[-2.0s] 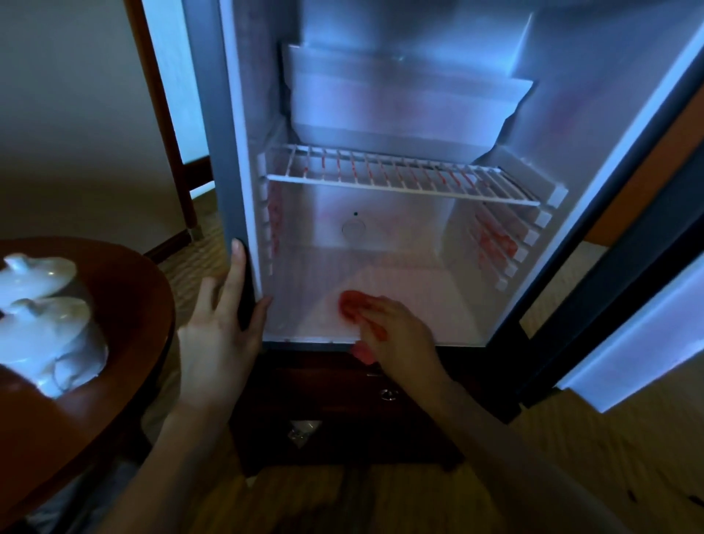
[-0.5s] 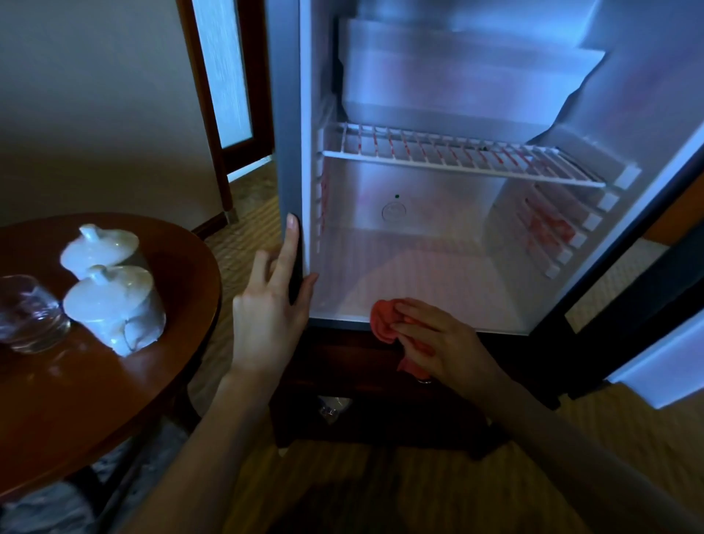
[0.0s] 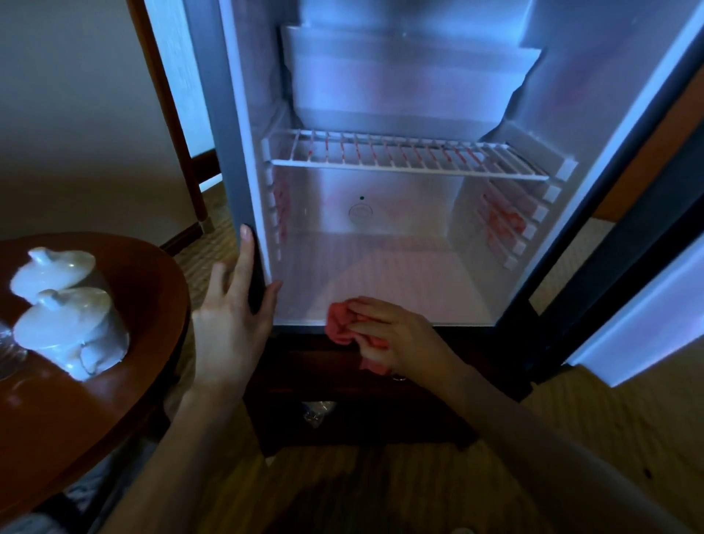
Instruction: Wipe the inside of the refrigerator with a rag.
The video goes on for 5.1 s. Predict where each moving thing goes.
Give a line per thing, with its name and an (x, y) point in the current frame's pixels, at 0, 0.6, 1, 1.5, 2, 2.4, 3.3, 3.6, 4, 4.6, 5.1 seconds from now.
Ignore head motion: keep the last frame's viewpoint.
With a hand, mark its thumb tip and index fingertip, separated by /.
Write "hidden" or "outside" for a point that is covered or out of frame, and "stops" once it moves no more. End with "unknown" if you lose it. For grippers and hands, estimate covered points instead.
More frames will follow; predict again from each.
red rag: (354, 331) (465, 337) (445, 321) (387, 253) (405, 278) (344, 249) (411, 261) (347, 245) (418, 257) (413, 256) (416, 291)
left hand: (276, 285)/(237, 230) (277, 286)/(239, 229) (275, 286)/(236, 226) (372, 329)/(369, 289) (351, 325)/(344, 298) (348, 327)/(347, 301) stops
right hand: (361, 342)/(353, 329) (462, 354)/(459, 337) (448, 312)/(441, 315) (373, 270)/(372, 250) (409, 287)/(406, 278) (333, 261)/(331, 257) (406, 271)/(399, 260) (340, 260)/(335, 252) (411, 264)/(402, 253) (402, 264)/(395, 254) (407, 304)/(406, 291)

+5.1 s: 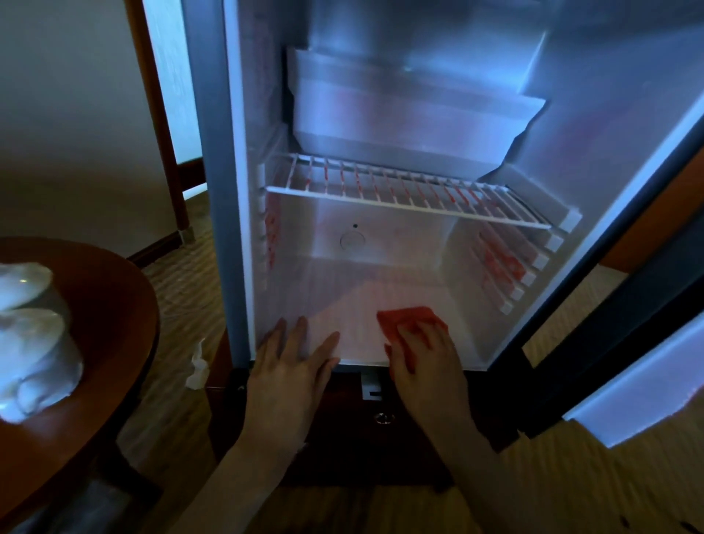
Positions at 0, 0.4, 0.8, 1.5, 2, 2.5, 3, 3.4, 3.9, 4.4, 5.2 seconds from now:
red rag: (408, 329) (418, 289) (416, 278) (411, 276) (366, 295) (366, 330) (363, 316) (357, 270) (351, 285) (323, 299) (390, 276)
left hand: (332, 362)/(333, 331) (335, 359)/(335, 336) (333, 361)/(330, 347) (332, 360)/(330, 342) (322, 378)/(326, 344) (319, 379)/(326, 348) (325, 367)/(327, 346) (320, 367)/(326, 347) (324, 366)/(324, 346) (310, 385)/(309, 349) (313, 378)/(317, 336)
right hand: (398, 343)/(397, 328) (407, 306)/(415, 292) (407, 288)/(404, 275) (400, 287)/(399, 271) (353, 307)/(348, 289) (355, 348)/(355, 327) (358, 336)/(362, 317) (342, 283)/(349, 274) (341, 294)/(341, 283) (313, 312)/(307, 293) (382, 290)/(384, 273)

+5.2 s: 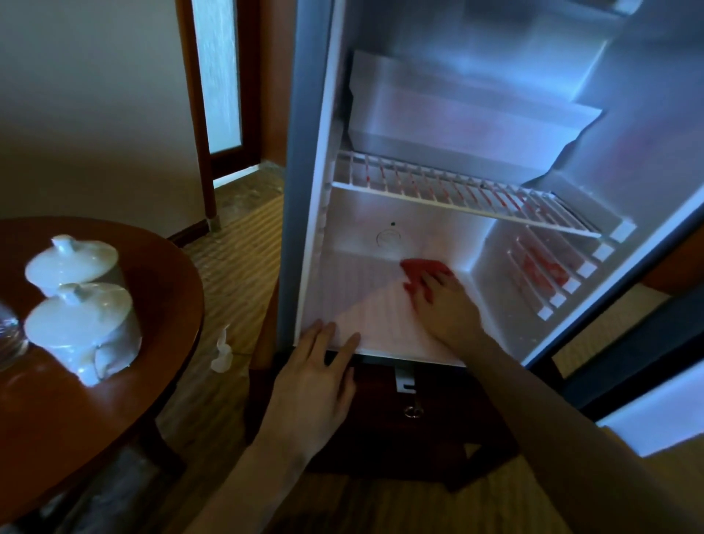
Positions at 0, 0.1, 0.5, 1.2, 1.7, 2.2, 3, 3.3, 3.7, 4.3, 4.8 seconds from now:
red rag: (425, 275) (436, 299) (345, 267) (362, 270) (416, 322) (449, 282) (453, 293) (365, 303) (435, 285) (405, 267) (443, 283)
left hand: (354, 368)/(358, 328) (355, 363)/(356, 324) (342, 362)/(338, 315) (343, 368)/(340, 331) (344, 370)/(339, 338) (346, 362)/(340, 337) (347, 361)/(341, 337) (347, 360)/(341, 336) (348, 355)/(341, 340) (375, 348)/(365, 323) (371, 348)/(364, 323)
right hand: (416, 288)/(417, 272) (429, 315)/(435, 299) (341, 282)/(343, 265) (358, 281)/(357, 267) (412, 343)/(414, 321) (444, 293)/(447, 285) (454, 307)/(456, 297) (354, 318)/(349, 296) (430, 298)/(430, 285) (396, 279)/(395, 267) (438, 293)/(434, 280)

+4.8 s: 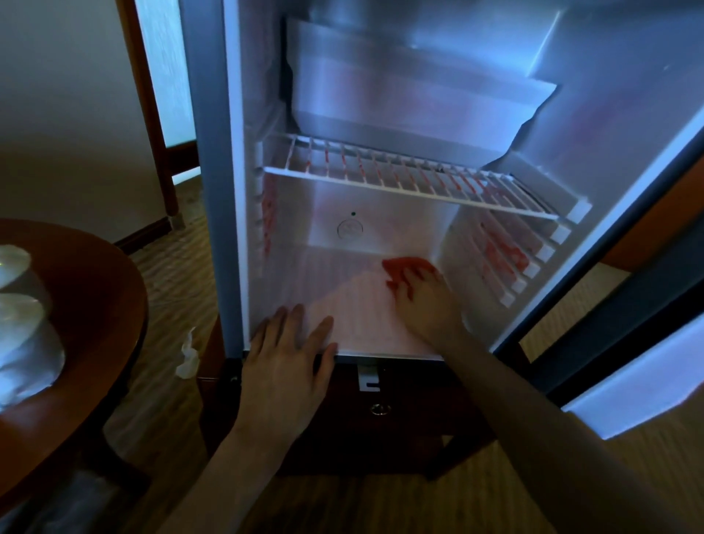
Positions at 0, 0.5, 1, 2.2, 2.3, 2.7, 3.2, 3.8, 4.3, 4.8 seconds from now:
red rag: (408, 273) (425, 314) (421, 296) (392, 281) (388, 265) (320, 277) (395, 266) (417, 300) (301, 289) (365, 258)
left hand: (329, 347)/(323, 321) (331, 346)/(325, 325) (334, 339)/(323, 330) (328, 343)/(325, 320) (328, 343)/(327, 320) (306, 369)/(308, 341) (304, 408)/(299, 366) (306, 392)/(305, 351) (308, 352)/(304, 340) (319, 349)/(318, 336)
right hand: (403, 284)/(400, 270) (421, 333)/(425, 311) (415, 313)/(423, 299) (378, 289)/(383, 271) (377, 274)/(375, 257) (315, 301)/(303, 280) (384, 277)/(387, 264) (421, 303)/(416, 284) (308, 308)/(291, 293) (355, 271)/(350, 251)

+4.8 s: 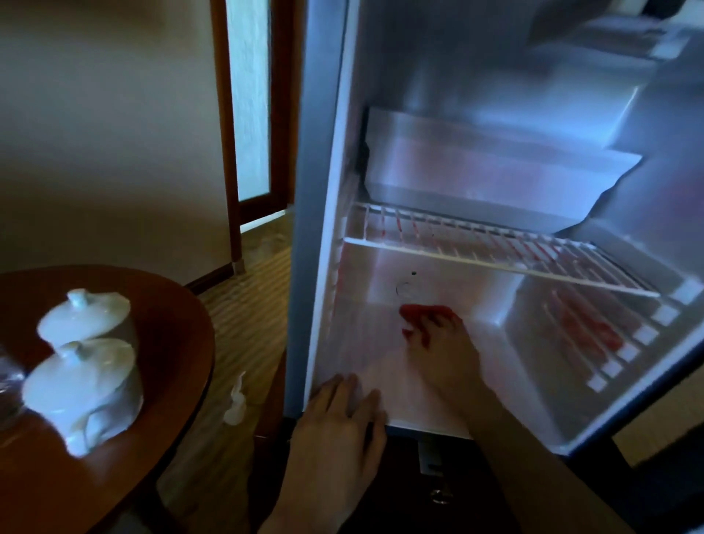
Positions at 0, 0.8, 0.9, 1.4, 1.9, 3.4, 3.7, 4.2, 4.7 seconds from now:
red rag: (425, 319) (416, 318) (393, 325) (459, 368) (455, 371) (469, 298) (361, 272) (469, 306) (360, 282)
left hand: (380, 420)/(377, 403) (378, 411)/(376, 404) (375, 409)/(375, 398) (380, 418)/(376, 385) (378, 420)/(373, 394) (387, 419)/(373, 392) (390, 419)/(376, 389) stops
right hand: (414, 332)/(409, 311) (399, 329)/(402, 312) (380, 342)/(370, 320) (456, 352)/(439, 337) (440, 370)/(441, 359) (474, 305)/(484, 278) (369, 272)/(374, 242) (473, 312)/(477, 290) (360, 292)/(357, 259)

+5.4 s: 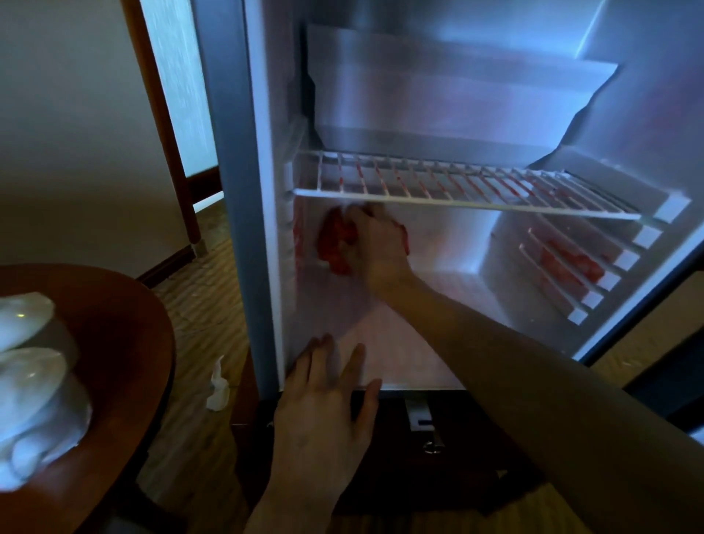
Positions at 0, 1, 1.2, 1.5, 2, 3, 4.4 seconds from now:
red rag: (350, 238) (381, 236) (444, 244) (384, 246) (447, 257) (426, 317) (423, 280)
right hand: (344, 248)/(343, 215) (386, 244)/(389, 213) (448, 247)/(453, 224) (362, 249)/(366, 229) (451, 264)/(453, 240) (412, 317)/(423, 322) (412, 275)/(410, 268)

